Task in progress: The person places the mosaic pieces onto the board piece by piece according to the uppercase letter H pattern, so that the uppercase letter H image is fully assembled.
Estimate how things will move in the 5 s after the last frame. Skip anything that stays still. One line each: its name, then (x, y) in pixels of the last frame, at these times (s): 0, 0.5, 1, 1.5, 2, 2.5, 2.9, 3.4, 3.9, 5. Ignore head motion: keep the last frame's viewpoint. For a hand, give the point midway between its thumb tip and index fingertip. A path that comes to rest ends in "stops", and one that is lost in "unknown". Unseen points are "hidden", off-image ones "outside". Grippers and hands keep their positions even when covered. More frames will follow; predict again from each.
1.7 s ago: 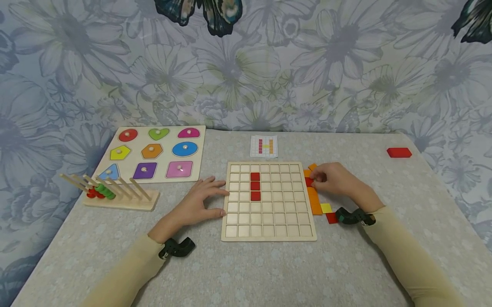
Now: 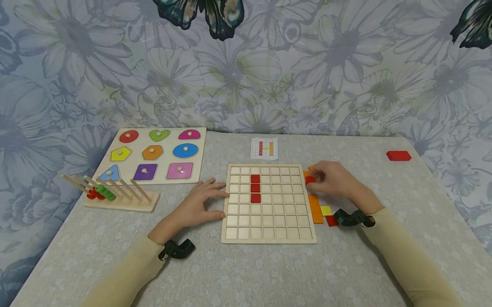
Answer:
red square mosaic tile: (310, 180) (289, 183) (268, 195) (260, 201) (260, 203) (259, 204) (258, 208) stops
right hand: (302, 184) (280, 186) (260, 197) (253, 204) (251, 205) (251, 207) stops

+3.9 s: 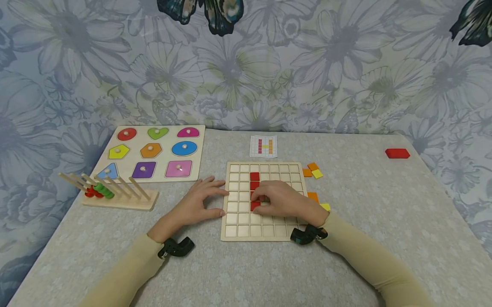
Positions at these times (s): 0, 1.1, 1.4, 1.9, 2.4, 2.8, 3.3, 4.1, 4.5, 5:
right hand: (247, 207) (248, 206) (250, 201) (284, 191) (314, 198) (325, 212) (326, 220) stops

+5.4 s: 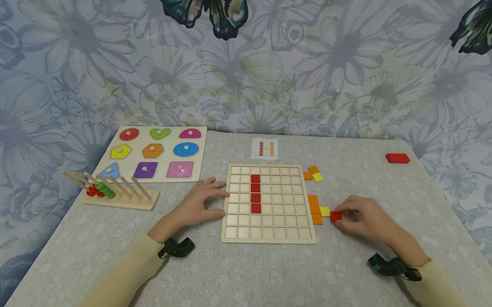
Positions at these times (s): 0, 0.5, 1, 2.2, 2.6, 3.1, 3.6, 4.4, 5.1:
red square mosaic tile: (336, 217) (303, 206) (276, 209) (262, 213) (259, 215) (258, 217) stops
right hand: (327, 218) (296, 209) (269, 213) (255, 216) (252, 218) (250, 219) (250, 220) (250, 222) (286, 202)

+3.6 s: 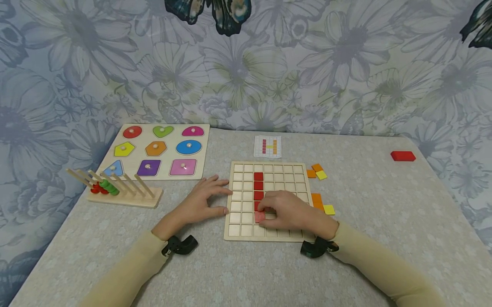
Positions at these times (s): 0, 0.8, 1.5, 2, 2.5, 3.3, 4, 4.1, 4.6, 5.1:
yellow square mosaic tile: (329, 209) (329, 209) (329, 209) (329, 209) (329, 209) (329, 209) (330, 209) (330, 208) (322, 199) (303, 196)
right hand: (253, 219) (253, 220) (289, 201) (326, 205) (326, 208) (323, 210) (324, 210) (324, 210) (316, 200) (297, 196)

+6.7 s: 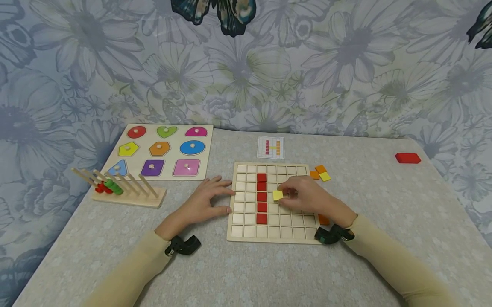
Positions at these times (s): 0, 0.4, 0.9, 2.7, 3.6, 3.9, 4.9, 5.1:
right hand: (272, 197) (270, 198) (268, 197) (321, 175) stops

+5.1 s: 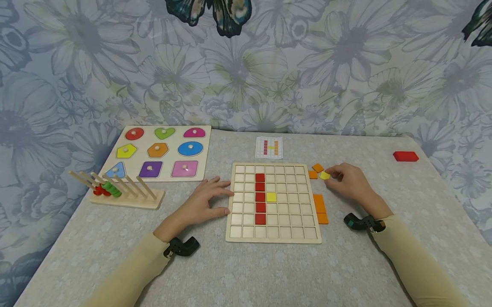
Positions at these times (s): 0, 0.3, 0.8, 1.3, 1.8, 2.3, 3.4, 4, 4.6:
yellow square mosaic tile: (325, 176) (325, 176) (325, 176) (323, 177) (308, 179) (294, 183) (284, 187) (283, 190) (281, 196)
right hand: (320, 177) (320, 177) (320, 178) (317, 178) (302, 181) (288, 186) (278, 189) (276, 191) (276, 196)

